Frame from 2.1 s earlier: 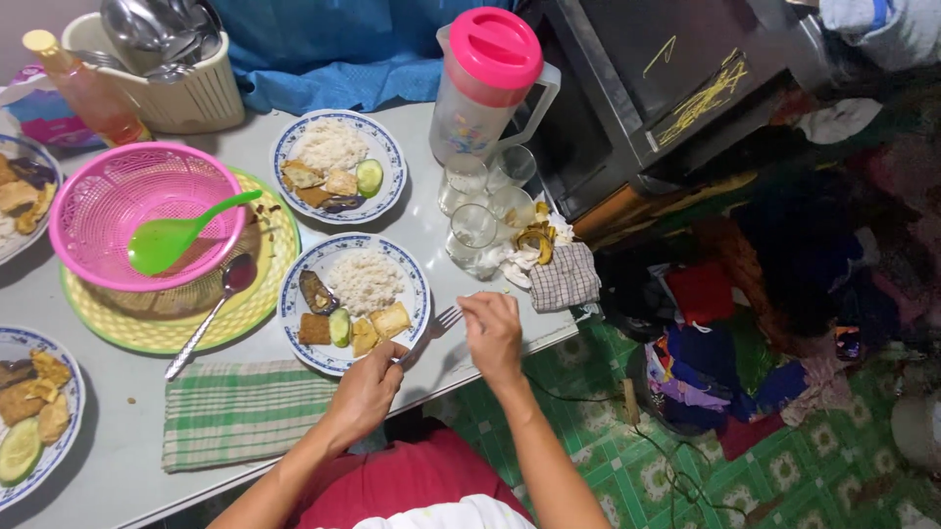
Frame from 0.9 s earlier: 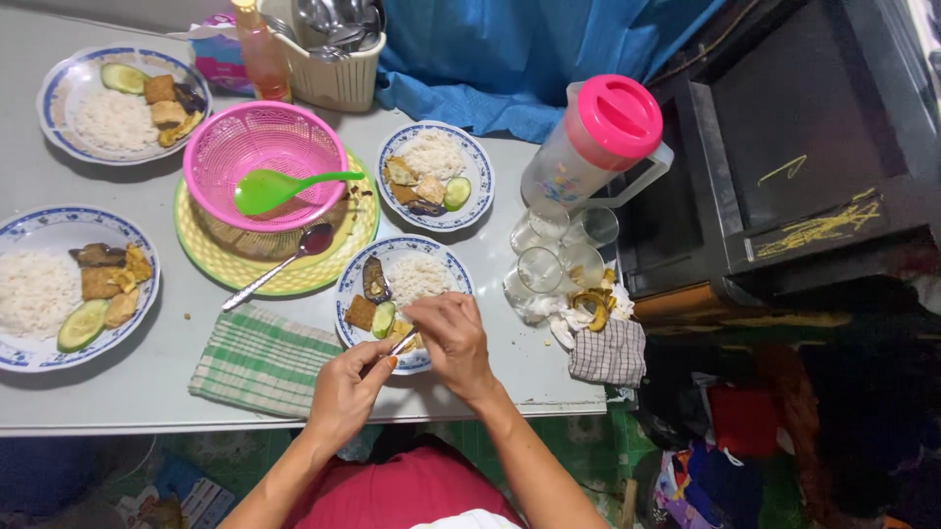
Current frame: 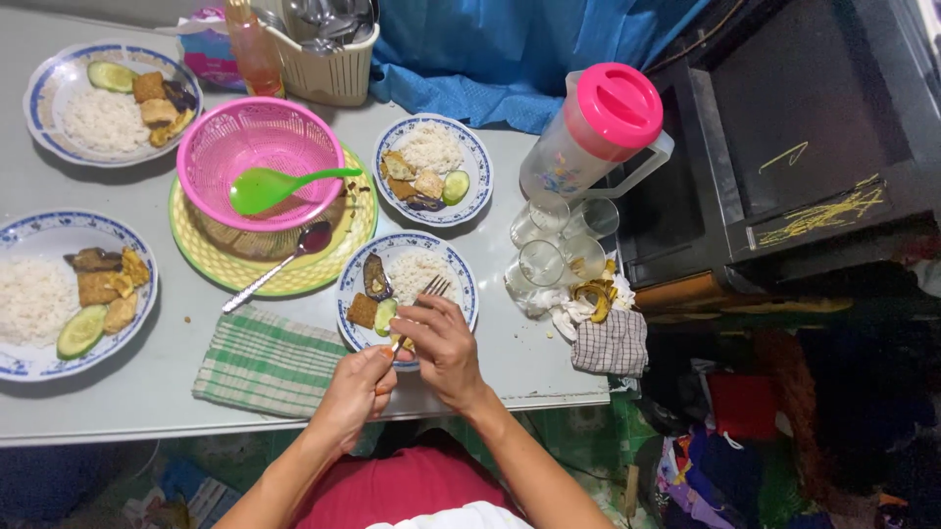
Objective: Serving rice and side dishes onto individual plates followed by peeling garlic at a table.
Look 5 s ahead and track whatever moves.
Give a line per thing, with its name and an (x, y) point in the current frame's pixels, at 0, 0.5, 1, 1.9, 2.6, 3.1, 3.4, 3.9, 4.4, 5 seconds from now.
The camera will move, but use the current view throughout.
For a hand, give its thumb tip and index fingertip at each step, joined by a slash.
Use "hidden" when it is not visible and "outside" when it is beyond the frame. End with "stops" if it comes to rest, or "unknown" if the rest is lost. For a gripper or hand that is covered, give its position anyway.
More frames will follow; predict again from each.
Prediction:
metal fork: (421, 307) (378, 304) (349, 304) (389, 249) (377, 257) stops
metal spoon with patterned handle: (276, 267) (276, 267) (276, 267) (276, 267) (276, 267) (289, 260) (297, 255) (362, 287) (363, 287) (369, 282)
crumpled white tissue: (448, 302) (423, 286) (407, 302) (433, 247) (435, 249) (406, 266) (394, 269) (373, 263) (374, 281) (427, 257)
left hand: (390, 347)/(409, 358) (348, 334)/(370, 350) (320, 322)/(331, 321) (368, 269)/(371, 265) (317, 264)/(321, 252) (279, 281)/(278, 277) (299, 291)/(303, 294) (354, 318)/(357, 330) (355, 314)/(356, 332) (360, 314)/(364, 312)
right hand: (398, 340)/(394, 324) (436, 278)/(435, 260) (398, 288)/(409, 271) (436, 255)/(433, 240) (439, 257)/(439, 239) (410, 260)/(411, 241) (397, 263)/(402, 245) (391, 276)/(378, 260) (386, 294)/(371, 271) (435, 264)/(432, 251)

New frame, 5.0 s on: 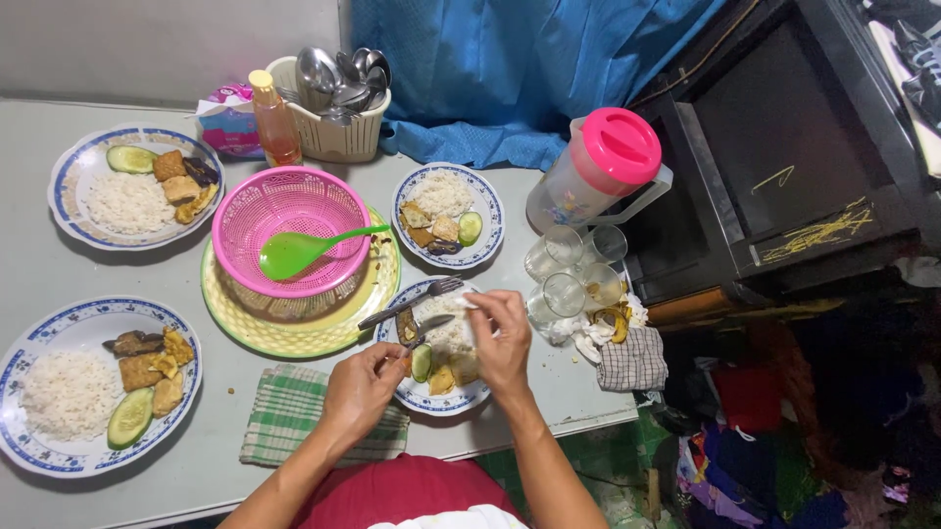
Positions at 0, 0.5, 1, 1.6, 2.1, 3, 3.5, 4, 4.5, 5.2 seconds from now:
metal spoon with patterned handle: (416, 336) (422, 350) (425, 352) (427, 351) (429, 353) (421, 335) (469, 338) (487, 315) (488, 305) hidden
crumpled white tissue: (465, 304) (456, 309) (433, 312) (439, 332) (437, 335) (473, 320) (471, 331) hidden hidden (473, 310)
left hand: (404, 364)/(407, 361) (409, 371)/(413, 357) (406, 374)/(411, 361) (405, 369)/(407, 357) (406, 374)/(410, 359) (397, 358)/(410, 365) (421, 352)/(431, 348) (369, 314)/(375, 307) (376, 305)/(391, 299) (390, 297)/(403, 282)
right hand: (473, 310)/(469, 298) (467, 315)/(456, 305) (463, 321)/(441, 307) (457, 348)/(430, 331) (462, 339)/(429, 330) (482, 319)/(469, 309) (468, 328)/(470, 331) (481, 323)/(486, 324) (484, 323)/(489, 325) (476, 303)/(470, 286)

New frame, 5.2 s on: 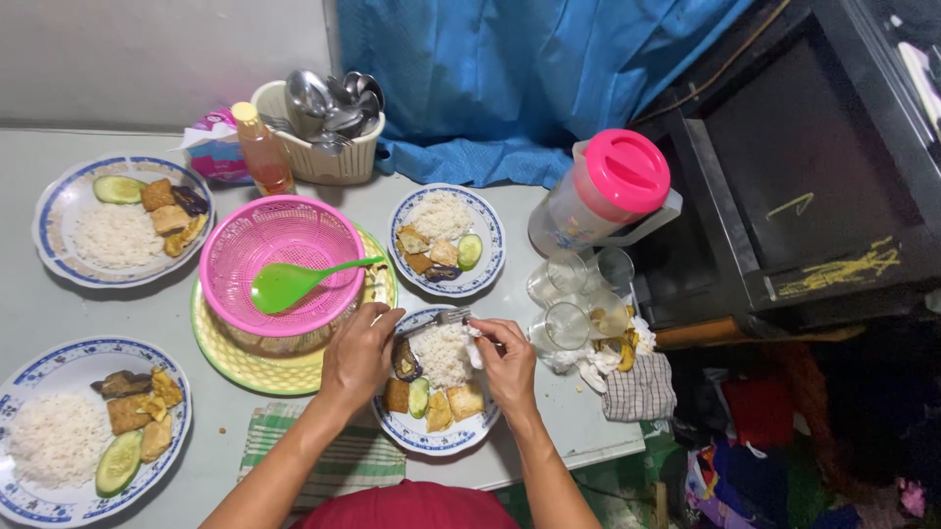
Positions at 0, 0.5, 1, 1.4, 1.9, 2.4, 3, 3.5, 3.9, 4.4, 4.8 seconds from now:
plain metal spoon: hidden hidden hidden (298, 142) (385, 319) (379, 373) (404, 403) (402, 401) (409, 370) (415, 379) (412, 385)
crumpled white tissue: (475, 347) (433, 298) (421, 284) (435, 258) (420, 363) (433, 405) (439, 334) (423, 341) (406, 370) (410, 367) (456, 327)
left hand: (390, 334)/(403, 318) (305, 234)/(314, 217) (300, 198)/(325, 152) (298, 187)/(294, 152) (357, 309)/(367, 272) (387, 362)/(399, 360) (409, 398)/(425, 393) (405, 398)/(423, 392) (402, 394)/(418, 390) (406, 397)/(413, 383) (408, 398)/(414, 384)
right hand: (478, 339)/(472, 322) (440, 281)/(440, 275) (418, 280)/(418, 261) (440, 260)/(441, 241) (400, 356)/(399, 346) (419, 397)/(426, 384) (447, 348)/(434, 341) (434, 348)/(423, 334) (424, 377)/(404, 366) (433, 373)/(406, 361) (468, 332)/(455, 321)

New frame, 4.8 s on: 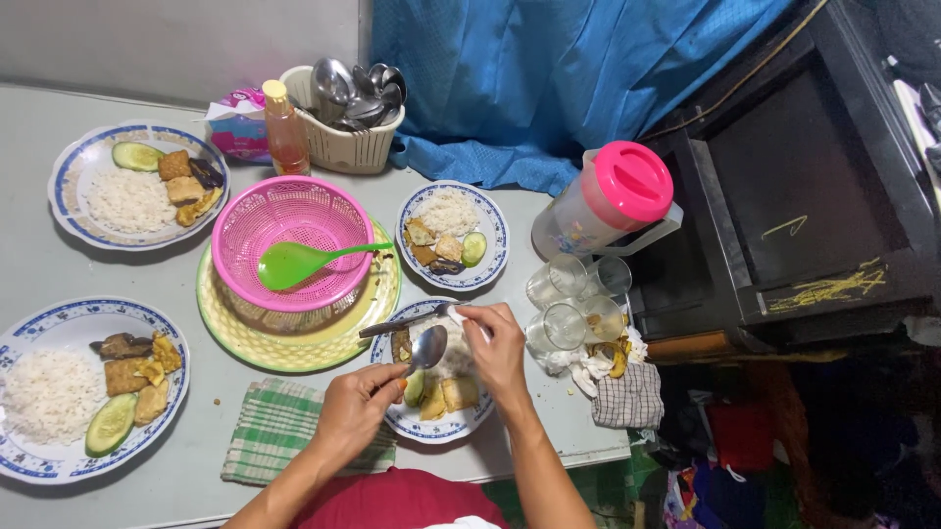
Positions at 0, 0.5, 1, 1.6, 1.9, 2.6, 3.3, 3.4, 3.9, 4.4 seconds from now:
plain metal spoon: (409, 370) (409, 364) (402, 387) (402, 385) (400, 378) (406, 363) (418, 368) (421, 362) (410, 337) (420, 344)
crumpled white tissue: (457, 316) (462, 337) (415, 350) (418, 338) (455, 338) (432, 339) (477, 337) (483, 337) (478, 341) (501, 330)
left hand: (403, 383)/(410, 369) (410, 385)/(415, 371) (418, 378)/(408, 405) (407, 386)/(422, 401) (404, 384)/(422, 400) (393, 378)/(411, 383) (399, 383)/(415, 393) (392, 378)/(409, 380) (358, 329)/(368, 331) (376, 365)/(384, 356)
right hand: (469, 322)/(457, 310) (467, 327)/(457, 319) (429, 361)/(414, 350) (432, 349)/(418, 336) (457, 333)/(454, 317) (451, 340)/(431, 315) (458, 334)/(455, 326) (465, 334)/(465, 324) (467, 336)/(465, 329) (496, 319)/(502, 297)

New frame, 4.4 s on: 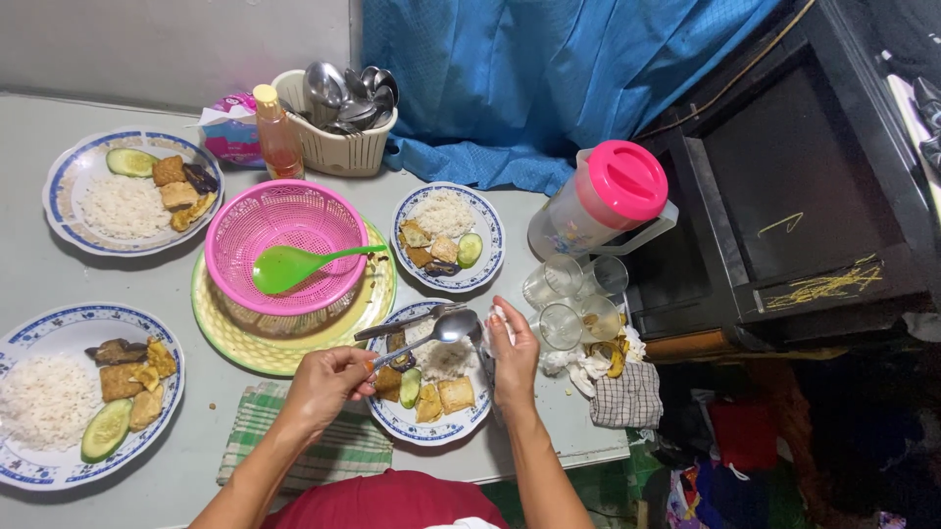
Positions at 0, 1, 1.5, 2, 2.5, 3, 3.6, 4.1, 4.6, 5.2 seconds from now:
plain metal spoon: (416, 345) (421, 353) (419, 353) (421, 355) (419, 355) (420, 375) (408, 370) stops
crumpled white tissue: (497, 331) (462, 318) (463, 315) (458, 320) (452, 326) (457, 326) (434, 328) (425, 338) (416, 347) (415, 350)
left hand: (373, 367)/(380, 358) (388, 377)/(397, 371) (387, 379)/(396, 368) (388, 382)/(399, 372) (386, 381)/(396, 373) (398, 394)/(411, 384) (400, 388)/(412, 388) stops
right hand: (492, 320)/(498, 297) (472, 323)/(467, 312) (470, 319)/(469, 305) (467, 320)/(468, 310) (463, 330)/(459, 318) (465, 330)/(462, 319) (441, 335)/(442, 319) (432, 341)/(433, 328) (423, 351)/(421, 338) (422, 350)/(419, 340)

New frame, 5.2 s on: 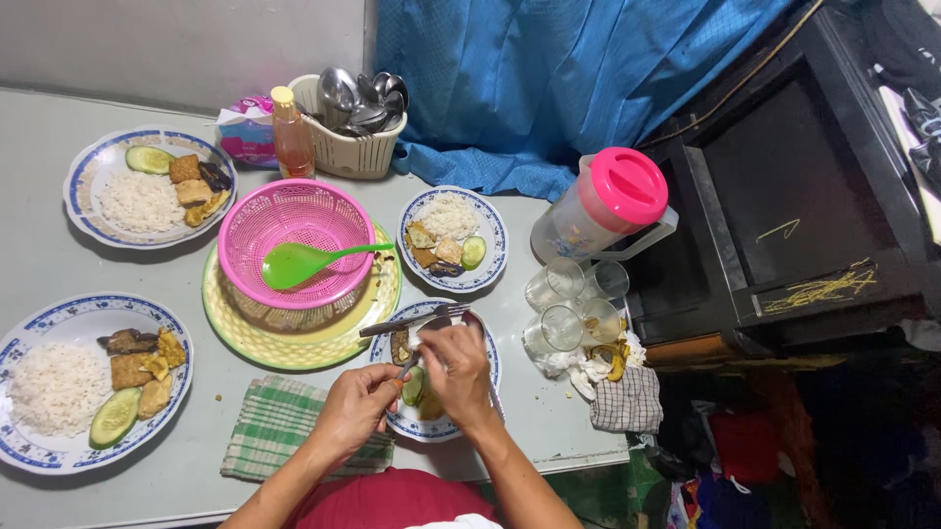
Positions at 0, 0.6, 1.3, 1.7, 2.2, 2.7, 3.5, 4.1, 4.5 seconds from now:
plain metal spoon: (410, 366) (410, 366) (409, 366) (412, 363) (403, 327) (493, 263) (491, 253) stops
crumpled white tissue: (418, 344) (420, 336) (406, 352) (462, 312) (438, 375) (510, 293) hidden hidden hidden
left hand: (402, 381)/(413, 383) (401, 383)/(412, 386) (401, 381)/(408, 389) (398, 384)/(416, 380) (411, 339)/(413, 333) (425, 305)/(424, 265) (395, 266)/(402, 231) (306, 214)/(302, 176) (306, 222)/(300, 188)
right hand: (424, 345)/(423, 335) (429, 342)/(428, 331) (412, 355)/(409, 342) (470, 319)/(467, 303) (421, 366)/(418, 361) (500, 288)/(499, 285) (480, 265)/(477, 259) (363, 169)/(349, 148) (356, 161)/(343, 137)

